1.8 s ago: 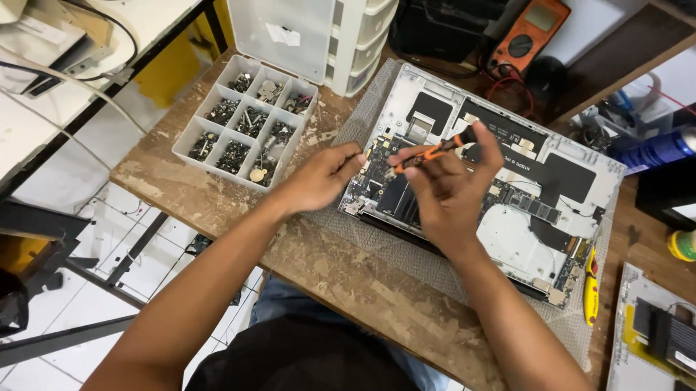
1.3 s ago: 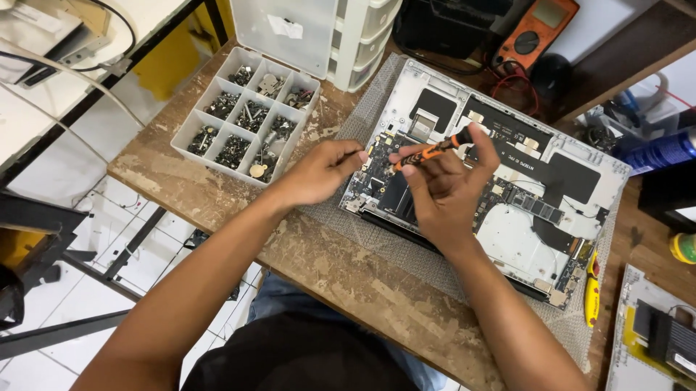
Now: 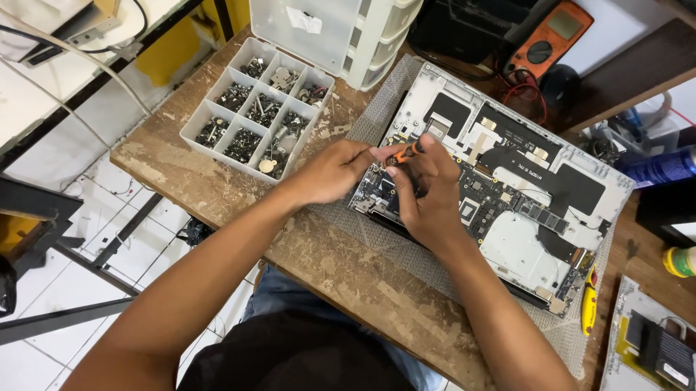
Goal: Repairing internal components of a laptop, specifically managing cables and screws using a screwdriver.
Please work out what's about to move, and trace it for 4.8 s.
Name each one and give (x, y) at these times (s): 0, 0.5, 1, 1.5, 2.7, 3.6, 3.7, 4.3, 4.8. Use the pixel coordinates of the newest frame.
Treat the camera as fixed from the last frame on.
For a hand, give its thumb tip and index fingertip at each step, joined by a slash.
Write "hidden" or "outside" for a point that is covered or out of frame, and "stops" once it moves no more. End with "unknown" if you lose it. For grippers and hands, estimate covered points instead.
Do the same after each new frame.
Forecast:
orange and black screwdriver: (403, 155) (404, 155) (404, 154) (388, 159) (428, 132) (432, 121) (422, 125) (407, 127) (410, 120)
left hand: (369, 155)/(370, 184) (374, 152)/(378, 186) (371, 154)/(375, 184) (365, 156)/(366, 183) (368, 153)/(365, 180) (374, 145)/(384, 143) stops
right hand: (393, 166)/(429, 127) (392, 168)/(430, 130) (399, 168)/(432, 130) (380, 172)/(398, 137) (406, 147)/(462, 101) (411, 136)/(468, 96) (408, 137)/(454, 99) (398, 141)/(415, 110) (393, 131)/(411, 95)

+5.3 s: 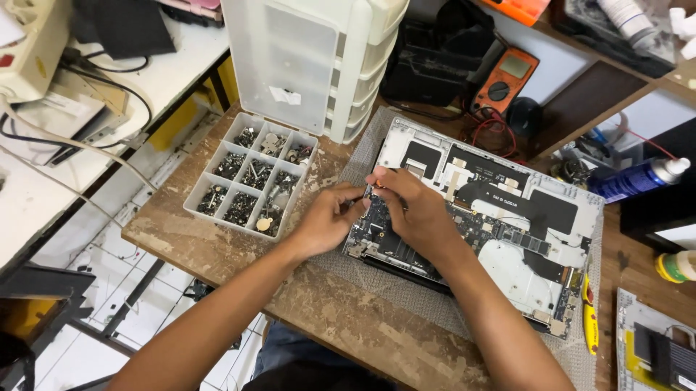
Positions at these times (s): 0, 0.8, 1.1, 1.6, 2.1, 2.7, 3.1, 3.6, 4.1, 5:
orange and black screwdriver: (376, 185) (387, 223) (382, 226) (360, 246) (399, 227) (528, 239) (625, 228) (599, 248) (638, 240) (533, 262)
open silver laptop with exposed motherboard: (476, 226) (474, 229) (473, 228) (474, 225) (473, 221) (474, 219) (461, 226) (449, 222) (473, 227) (482, 218)
left hand: (364, 202)/(374, 190) (360, 206)/(373, 198) (360, 205)/(374, 195) (362, 206)/(376, 197) (364, 202)/(376, 195) (369, 208)/(375, 202) (362, 197)/(359, 199) (368, 174)/(358, 194) (421, 163)/(419, 133) (475, 265)/(484, 241)
right hand: (379, 193)/(378, 172) (382, 238)/(406, 205) (377, 239)/(399, 205) (361, 250)/(357, 251) (384, 237)/(399, 208) (503, 247)/(569, 216) (615, 240)/(631, 218) (582, 247)/(583, 267) (618, 238)/(605, 244) (528, 267)/(520, 257)

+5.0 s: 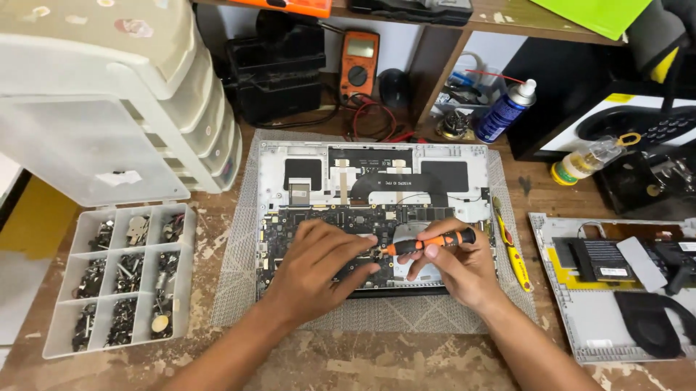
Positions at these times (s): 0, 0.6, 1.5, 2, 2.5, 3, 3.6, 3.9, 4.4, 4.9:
left hand: (379, 269)/(375, 244) (372, 264)/(377, 247) (376, 276)/(387, 274) (377, 275)/(386, 268) (376, 277)/(386, 269) (372, 267)/(377, 271) (366, 256)/(364, 247) (374, 255)/(375, 244) (368, 254)/(373, 245) (365, 256)/(372, 249)
right hand: (427, 249)/(416, 242) (421, 255)/(415, 242) (419, 245)/(411, 242) (428, 242)/(418, 238) (424, 246)/(415, 241) (422, 241)/(413, 239) (435, 236)/(428, 230) (433, 239)/(425, 231) (437, 239)/(429, 231) (431, 243)/(424, 236)

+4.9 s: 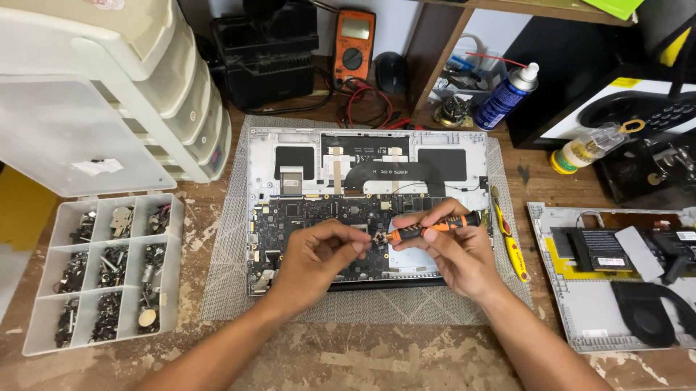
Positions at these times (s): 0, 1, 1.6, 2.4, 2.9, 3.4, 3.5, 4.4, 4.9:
orange and black screwdriver: (431, 228) (530, 179) (534, 177) (550, 173) (523, 179) (458, 204) (448, 211) (410, 238) (356, 204)
open silver laptop with exposed motherboard: (369, 209) (369, 209) (369, 209) (369, 209) (369, 209) (369, 209) (369, 209) (381, 201) (376, 205)
left hand: (360, 247)/(368, 240) (369, 252)/(375, 245) (335, 234)/(339, 245) (316, 222)/(328, 235) (318, 224)/(331, 238) (307, 199)/(314, 203) (294, 192)/(303, 195) (266, 201)/(238, 180) (253, 225)/(249, 198)
right hand: (429, 234)/(421, 227) (522, 173)/(529, 164) (529, 172)/(528, 166) (547, 167)/(545, 163) (524, 170)/(519, 171) (451, 203)/(448, 199) (441, 211)/(439, 204) (388, 252)/(441, 209) (337, 215)/(385, 191)

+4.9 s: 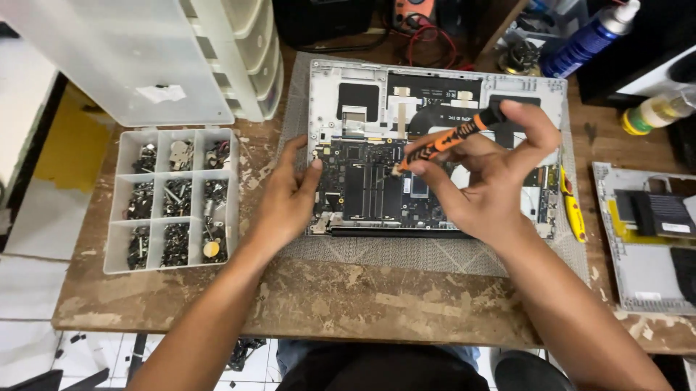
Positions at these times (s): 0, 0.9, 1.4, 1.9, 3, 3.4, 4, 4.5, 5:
orange and black screwdriver: (448, 139) (395, 172) (377, 179) (372, 181) (355, 194) (355, 198) (362, 188) (377, 172) (375, 176)
left hand: (317, 164)/(308, 138) (342, 185)/(308, 135) (331, 212)/(305, 142) (329, 213)/(304, 144) (326, 208)/(306, 144) (324, 205)/(306, 144) (329, 208)/(306, 146) stops
right hand: (418, 154)/(494, 121) (376, 194)/(419, 157) (367, 196)/(400, 162) (363, 197)/(395, 164) (357, 203)/(362, 183) (358, 202)/(358, 186) (361, 198)/(378, 175) (368, 191)/(401, 151) (366, 192)/(399, 154)

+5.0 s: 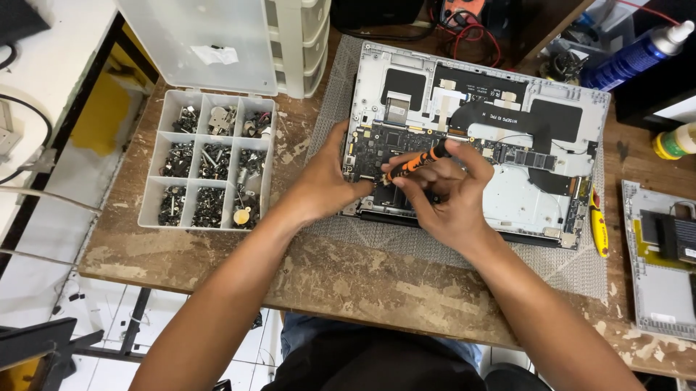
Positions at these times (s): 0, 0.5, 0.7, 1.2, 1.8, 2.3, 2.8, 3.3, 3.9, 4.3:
orange and black screwdriver: (416, 162) (400, 180) (393, 187) (385, 181) (383, 190) (388, 192) (385, 189) (385, 183) (382, 190) (380, 191)
right hand: (402, 178)/(447, 141) (395, 186)/(419, 163) (392, 191)/(400, 176) (389, 189)/(394, 178) (393, 196)/(391, 194) (389, 200)/(395, 198) (385, 197)/(392, 194) (373, 200)/(387, 194) (376, 198)/(389, 196) (379, 198)/(387, 199)

